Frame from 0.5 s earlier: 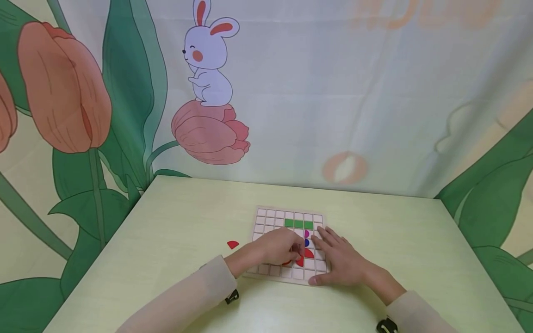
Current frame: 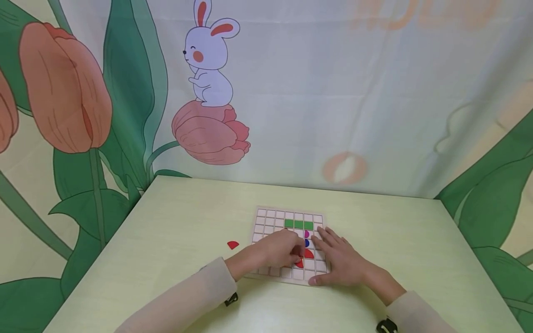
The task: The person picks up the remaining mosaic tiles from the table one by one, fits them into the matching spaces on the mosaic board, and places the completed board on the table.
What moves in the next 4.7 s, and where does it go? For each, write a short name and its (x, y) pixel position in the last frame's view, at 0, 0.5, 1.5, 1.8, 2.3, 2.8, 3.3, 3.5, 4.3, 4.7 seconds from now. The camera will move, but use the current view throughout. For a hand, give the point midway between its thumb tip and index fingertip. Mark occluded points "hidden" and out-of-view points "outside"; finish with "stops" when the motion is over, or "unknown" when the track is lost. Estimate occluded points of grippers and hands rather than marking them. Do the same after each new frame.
red quarter-circle tile: (233, 244) (233, 244) (233, 244) (233, 244) (233, 244) (233, 244) (234, 243) (234, 244) (239, 244) (263, 238)
left hand: (298, 253) (297, 256) (297, 255) (297, 254) (274, 235) (243, 230) (237, 239) (236, 239) (243, 239) (264, 233)

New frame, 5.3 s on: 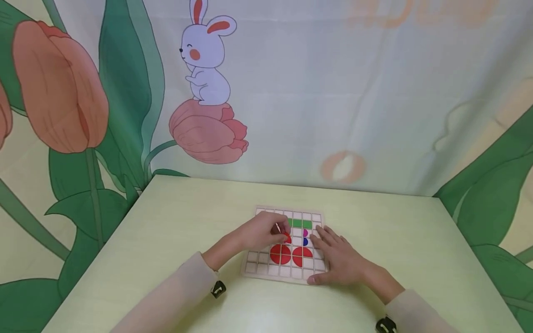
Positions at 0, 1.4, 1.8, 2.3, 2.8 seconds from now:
red quarter-circle tile: (287, 238) (304, 252) (309, 257) stops
left hand: (286, 233) (302, 244) (304, 246) (304, 249) (305, 253)

